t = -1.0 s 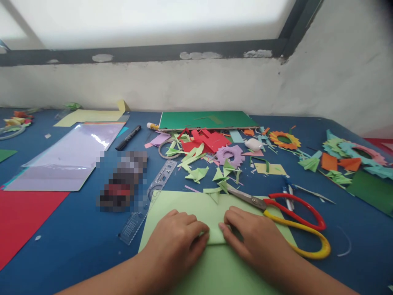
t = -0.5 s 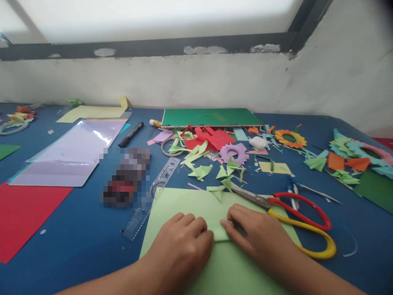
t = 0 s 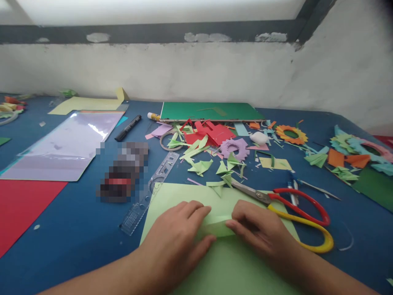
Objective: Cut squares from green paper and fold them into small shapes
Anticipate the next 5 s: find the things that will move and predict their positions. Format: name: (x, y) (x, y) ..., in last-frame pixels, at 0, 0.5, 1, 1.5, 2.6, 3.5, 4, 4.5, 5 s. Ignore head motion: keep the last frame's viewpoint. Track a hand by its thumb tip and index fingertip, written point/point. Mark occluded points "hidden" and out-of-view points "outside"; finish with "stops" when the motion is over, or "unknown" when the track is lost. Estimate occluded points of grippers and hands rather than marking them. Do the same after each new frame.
small light green paper square: (217, 226) (225, 235) (224, 230) (224, 230) (212, 231) (214, 230) stops
left hand: (209, 236)/(213, 215) (220, 221)/(212, 239) (207, 202)/(204, 222) (216, 247)/(212, 250) (200, 231)/(198, 225) (200, 230)/(205, 231) (202, 245)/(205, 229) (204, 253)/(206, 229) (208, 244)/(208, 242)
right hand: (226, 220)/(238, 232) (237, 223)/(246, 235) (240, 220)/(248, 233) (245, 234)/(235, 242) (222, 219)/(230, 228) (224, 218)/(222, 217) (216, 258)/(211, 251) (240, 246)/(239, 249) (224, 242)/(217, 233)

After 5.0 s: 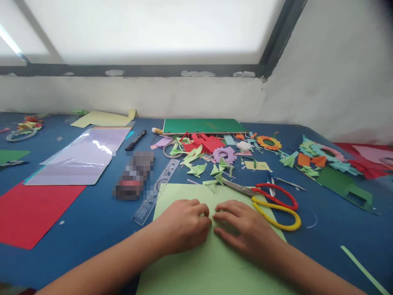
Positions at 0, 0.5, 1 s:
small light green paper square: (212, 218) (214, 219) (221, 231)
right hand: (219, 226)/(214, 219) (220, 221)/(215, 221) (231, 230)/(227, 238)

